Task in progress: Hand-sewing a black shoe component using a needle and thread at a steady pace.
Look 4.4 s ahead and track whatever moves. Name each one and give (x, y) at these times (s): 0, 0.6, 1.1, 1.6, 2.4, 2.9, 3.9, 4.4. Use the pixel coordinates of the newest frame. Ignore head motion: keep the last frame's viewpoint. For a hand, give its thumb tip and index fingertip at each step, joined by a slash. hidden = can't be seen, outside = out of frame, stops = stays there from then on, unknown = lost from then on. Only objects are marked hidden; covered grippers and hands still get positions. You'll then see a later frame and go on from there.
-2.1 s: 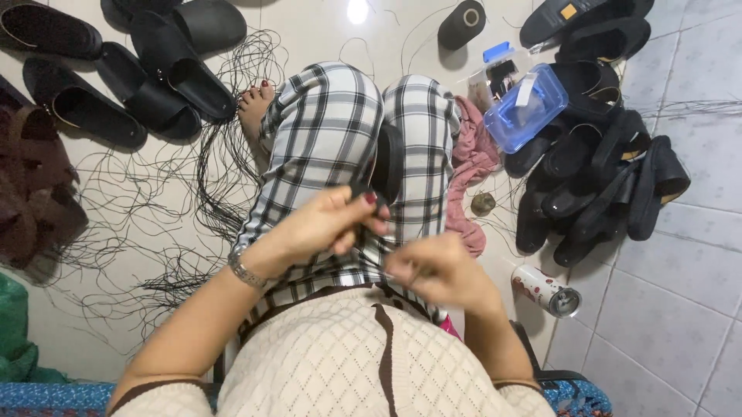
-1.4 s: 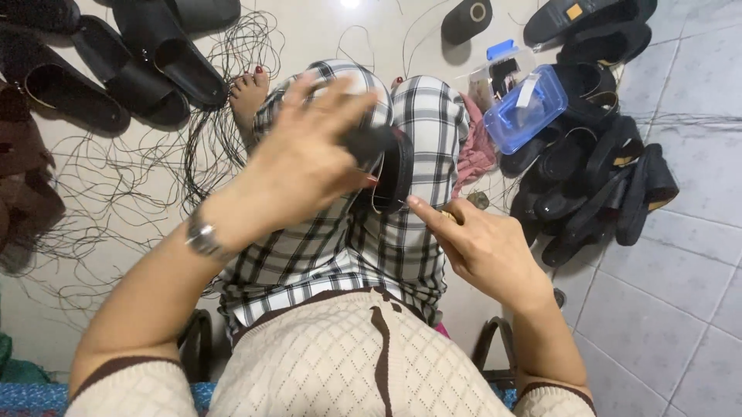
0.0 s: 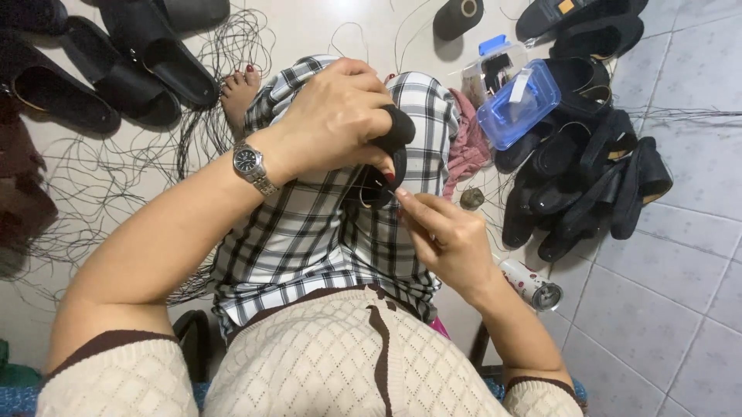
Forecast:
sewing awl with hooked needle: (408, 199) (404, 207) (403, 208) (443, 237) (455, 227) (419, 242) (399, 193) (425, 222)
black stitching thread: (373, 195) (371, 206) (388, 209) (399, 212) (409, 211) (372, 218) (364, 203) (377, 216)
left hand: (392, 175)/(372, 136) (340, 234)/(327, 244) (372, 216)/(374, 204) (380, 204)/(372, 193) (381, 210)/(376, 204) (354, 212)/(343, 217) (359, 252)/(348, 243) (360, 235)/(329, 237)
right hand: (405, 218)/(398, 194) (412, 221)/(411, 211) (414, 216)/(405, 206) (416, 237)/(415, 222) (418, 208)/(447, 238) (396, 235)/(383, 226) (389, 171)/(388, 136) (391, 215)/(395, 193)

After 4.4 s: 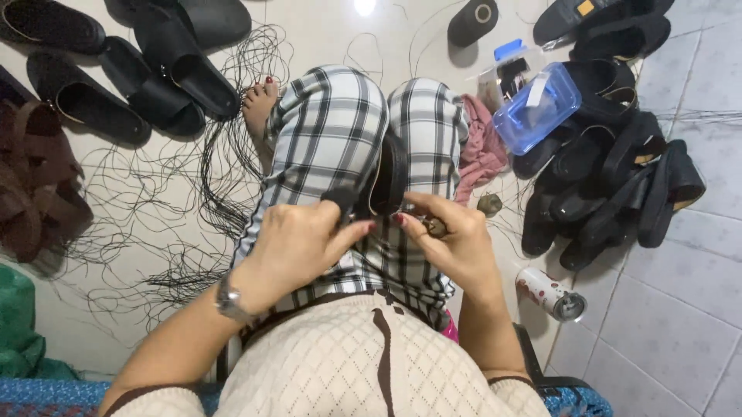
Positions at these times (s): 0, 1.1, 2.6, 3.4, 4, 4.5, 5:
sewing awl with hooked needle: (431, 226) (436, 220) (438, 215) (440, 211) (430, 229) (408, 217) (444, 246)
left hand: (367, 237)/(337, 239) (381, 189)/(358, 202) (397, 213)/(369, 187) (403, 205)/(371, 187) (371, 234)/(350, 239) (372, 243)/(383, 226) (375, 232)/(380, 221)
right hand: (397, 219)/(401, 196) (404, 200)/(406, 207) (453, 229)/(412, 195) (448, 225)/(417, 196) (433, 240)/(406, 219) (421, 235)/(410, 218) (473, 265)/(424, 227)

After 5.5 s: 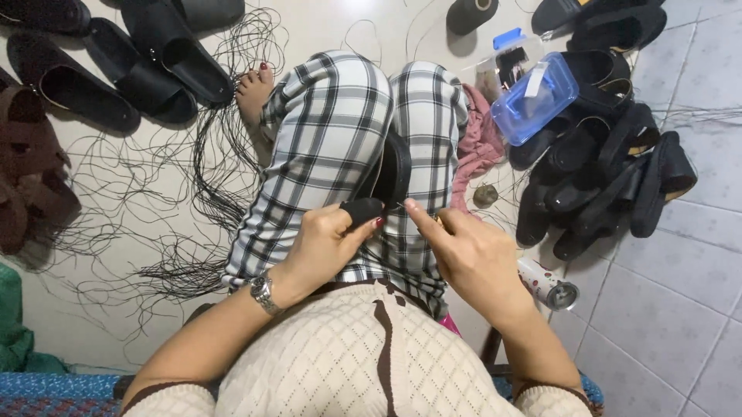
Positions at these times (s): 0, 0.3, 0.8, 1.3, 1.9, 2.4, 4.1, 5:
sewing awl with hooked needle: (434, 218) (433, 220) (429, 221) (398, 205) (443, 228) (455, 231) (704, 258) (447, 218)
black stitching thread: (390, 215) (389, 216) (392, 216) (386, 213) (398, 216) (404, 220) (521, 214) (400, 206)
left hand: (374, 226)/(372, 223) (373, 226)/(371, 225) (378, 224)/(373, 226) (370, 226)/(367, 225) (376, 226)/(380, 208) (385, 210)/(368, 215) (167, 108)/(145, 139) (383, 196)/(346, 211)
right hand: (434, 233)/(411, 212) (437, 235)/(410, 211) (432, 236)/(408, 206) (411, 218)/(401, 203) (453, 244)/(424, 219) (413, 228)/(418, 226) (702, 226)/(716, 214) (412, 201)/(414, 206)

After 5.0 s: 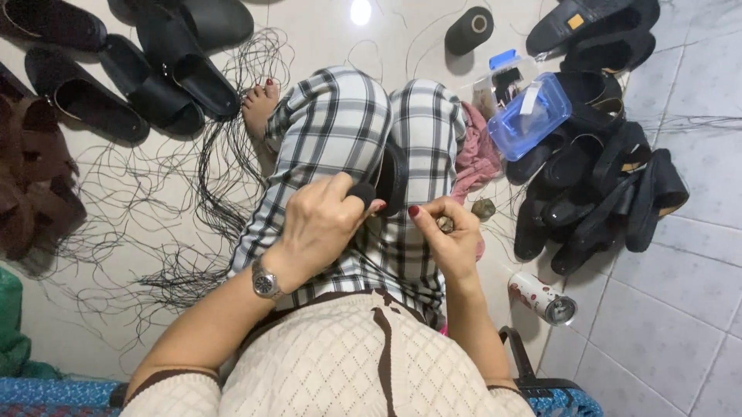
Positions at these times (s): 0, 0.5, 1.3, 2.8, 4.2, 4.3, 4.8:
sewing awl with hooked needle: (444, 224) (453, 207) (491, 185) (452, 229) (436, 201) stops
black stitching thread: (399, 211) (407, 196) hidden hidden hidden hidden hidden
left hand: (382, 200)/(346, 215) (387, 193)/(360, 210) (272, 202)/(257, 183) (197, 159)/(194, 138) (403, 202)/(375, 180) (405, 206)/(373, 182) (394, 201)/(381, 172)
right hand: (410, 207)/(412, 212) (420, 192)/(423, 189) (454, 182)/(457, 155) (446, 241)/(429, 208) (446, 210)/(416, 188) (446, 216)/(420, 190) (442, 213)/(413, 196)

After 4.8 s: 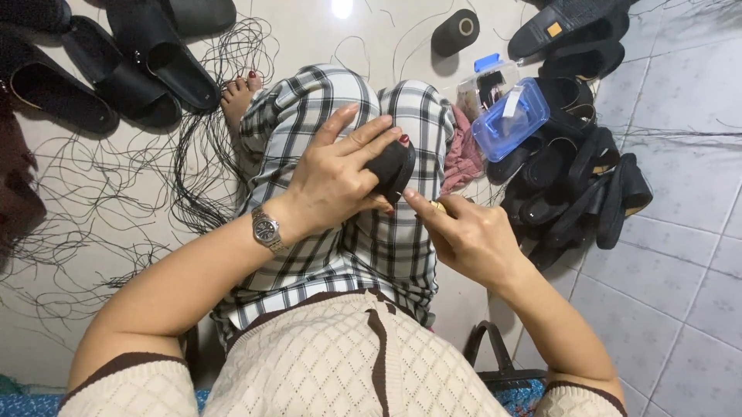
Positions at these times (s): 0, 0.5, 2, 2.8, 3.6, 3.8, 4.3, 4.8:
sewing awl with hooked needle: (432, 205) (420, 197) (425, 212) (450, 237) (454, 217) (453, 222) (391, 220) (485, 209)
black stitching thread: hidden hidden (390, 209) (402, 220) (412, 212) (403, 215) (371, 206) (413, 203)
left hand: (389, 203)/(376, 173) (398, 208)/(372, 173) (373, 207)/(372, 195) (383, 208)/(381, 196) (383, 216)/(379, 211) (376, 212)/(366, 213) (356, 198)/(338, 219) (351, 201)/(341, 198)
right hand: (436, 215)/(409, 198) (424, 205)/(404, 194) (425, 222)/(413, 210) (413, 231)/(413, 224) (427, 215)/(435, 228) (424, 223)/(415, 226) (398, 220)/(396, 210) (468, 200)/(478, 181)

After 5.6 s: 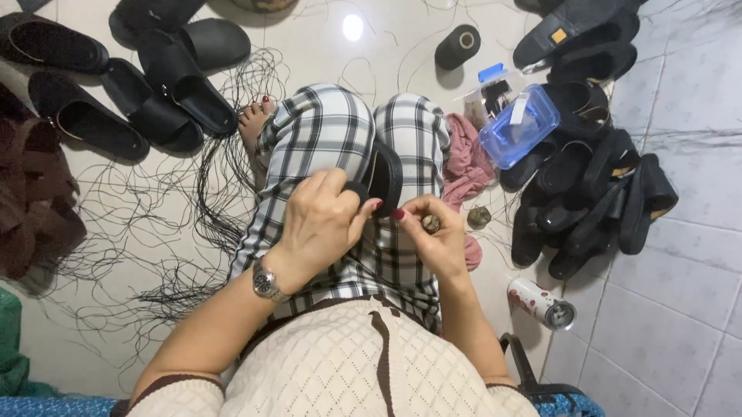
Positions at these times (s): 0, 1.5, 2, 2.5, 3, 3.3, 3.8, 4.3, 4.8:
black slide sandal: (384, 177) (387, 186) (394, 186) (395, 188) (391, 187) (384, 189) stops
sewing awl with hooked needle: (430, 222) (435, 214) (431, 216) (423, 213) (413, 206) (414, 228) (403, 233) (400, 227) (404, 231)
black stitching thread: (388, 213) hidden hidden hidden hidden hidden (377, 231) (383, 229) (385, 229)
left hand: (379, 204)/(345, 215) (385, 226)/(353, 208) (393, 214)/(377, 188) (392, 212)/(377, 189) (394, 213)/(375, 187) (370, 225)/(350, 229) (365, 244)/(350, 249) (370, 238)/(374, 228) (367, 235)/(368, 225)
right hand: (394, 210)/(396, 213) (434, 222)/(405, 200) (436, 230)/(407, 202) (437, 228)/(412, 206) (426, 221)/(406, 205) (422, 242)/(402, 226) (416, 246)/(407, 234) stops

